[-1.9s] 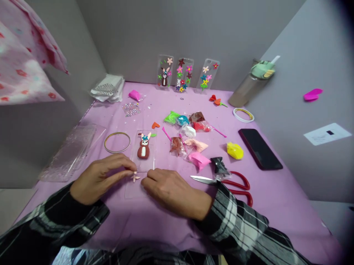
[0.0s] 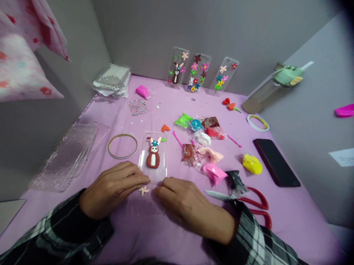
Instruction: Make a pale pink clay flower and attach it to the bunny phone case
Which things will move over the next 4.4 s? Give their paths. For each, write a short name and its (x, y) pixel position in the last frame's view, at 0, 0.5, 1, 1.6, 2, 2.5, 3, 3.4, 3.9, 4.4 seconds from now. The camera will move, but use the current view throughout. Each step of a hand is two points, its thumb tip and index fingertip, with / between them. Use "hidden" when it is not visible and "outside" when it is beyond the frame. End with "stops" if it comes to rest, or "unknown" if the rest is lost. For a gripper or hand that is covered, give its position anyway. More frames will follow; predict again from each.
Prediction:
left hand: (143, 181)/(152, 182) (139, 182)/(145, 188) (140, 181)/(147, 183) (139, 185)/(144, 186) (139, 183)/(143, 188) stops
right hand: (161, 197)/(161, 203) (161, 198)/(161, 204) (162, 197)/(161, 203) (159, 197)/(159, 202) (155, 199)/(155, 203) (158, 197)/(154, 198) (158, 196)/(154, 199) (158, 197)/(154, 198) (156, 195)/(147, 191) (156, 195)/(151, 195)

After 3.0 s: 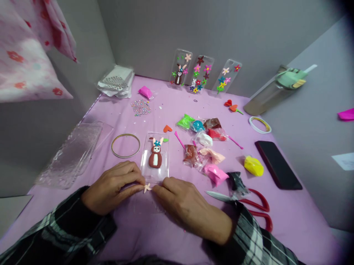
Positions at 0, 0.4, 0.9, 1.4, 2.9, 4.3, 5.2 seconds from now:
left hand: (143, 184)/(145, 187) (142, 183)/(144, 188) (142, 184)/(145, 187) (142, 183)/(144, 188) (144, 182)/(154, 180) (148, 192)/(152, 190) (147, 191)/(150, 193)
right hand: (160, 196)/(156, 198) (160, 196)/(156, 197) (158, 194)/(149, 190) (158, 195)/(153, 195) (159, 194)/(157, 198) (153, 192)/(153, 193) (157, 187)/(157, 194)

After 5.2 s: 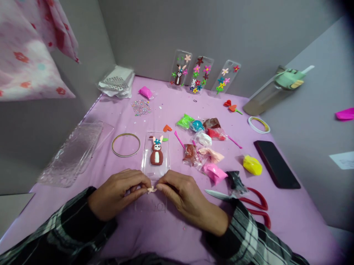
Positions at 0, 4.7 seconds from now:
bag of pale pink clay: (212, 155) (218, 145)
left hand: (147, 190)/(150, 191) (158, 162)/(157, 176)
right hand: (157, 185)/(157, 192) (223, 148)/(216, 148)

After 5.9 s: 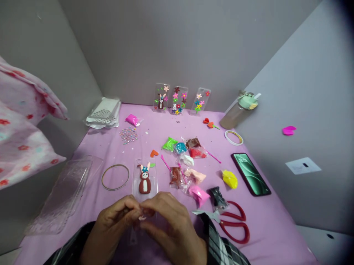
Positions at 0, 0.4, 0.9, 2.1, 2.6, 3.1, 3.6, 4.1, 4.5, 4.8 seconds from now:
small bit of pale pink clay: (142, 218) (144, 211) (144, 208) (122, 199) (127, 200) (131, 202) hidden hidden hidden hidden
left hand: (141, 208)/(140, 220) (145, 208)/(141, 210) (148, 209)/(144, 211) (124, 199)/(126, 198) (128, 203)/(126, 209) (132, 203)/(133, 196) (132, 198)/(129, 206) (134, 204)/(139, 202) (140, 206)/(145, 203) (140, 205)/(144, 204)
right hand: (139, 224)/(139, 211) (144, 215)/(140, 209) (149, 211)/(143, 214) (161, 208)/(152, 207) (157, 208)/(146, 207) (158, 204)/(148, 205) stops

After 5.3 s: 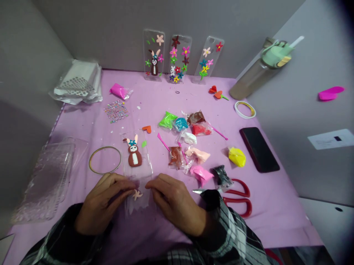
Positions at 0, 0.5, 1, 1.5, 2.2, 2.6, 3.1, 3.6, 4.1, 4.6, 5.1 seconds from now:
pink sculpting tool: (183, 152) (183, 152) (183, 152) (176, 164) (157, 193) (143, 200) (138, 201) (143, 198) stops
left hand: (134, 190)/(137, 187) (128, 194)/(131, 186) (145, 207)/(147, 214) (104, 163)/(109, 159) (98, 163)/(104, 166) (104, 163)/(108, 166) (105, 165)/(108, 168) (108, 168)/(111, 168) (132, 192)/(138, 196) (136, 191)/(139, 195) (137, 188)/(137, 193)
right hand: (154, 189)/(143, 190) (150, 189)/(149, 192) (148, 199)/(152, 203) (184, 152)/(184, 156) (158, 188)/(156, 196) (141, 200)/(136, 204) (136, 204)/(132, 202) (140, 198)/(136, 201) (144, 196)/(136, 197) (143, 197)/(136, 197) (141, 198)/(136, 197)

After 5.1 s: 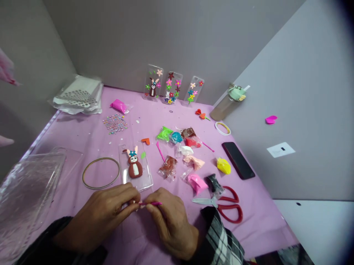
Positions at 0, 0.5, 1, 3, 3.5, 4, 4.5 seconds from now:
pale pink clay flower: (139, 206) (140, 205) (141, 190) hidden (145, 187) stops
bag of pale pink clay: (194, 161) (194, 161) (194, 161) (200, 162) (198, 165) (202, 167) (200, 164)
pink sculpting tool: (152, 204) (157, 206) (172, 200) (231, 161) stops
small bit of pale pink clay: hidden hidden hidden (194, 190) (192, 165) hidden hidden
left hand: (138, 201)/(137, 209) (138, 202)/(137, 208) (134, 192)/(140, 192) (197, 189)/(195, 184) (195, 166)/(190, 166) (199, 168)/(201, 172) (192, 173)/(197, 172)
right hand: (149, 207)/(143, 207) (152, 206)/(144, 208) (166, 192)/(161, 196) (213, 171)/(208, 166) (202, 166)/(205, 171) (204, 167)/(199, 169) (207, 163)/(200, 158)

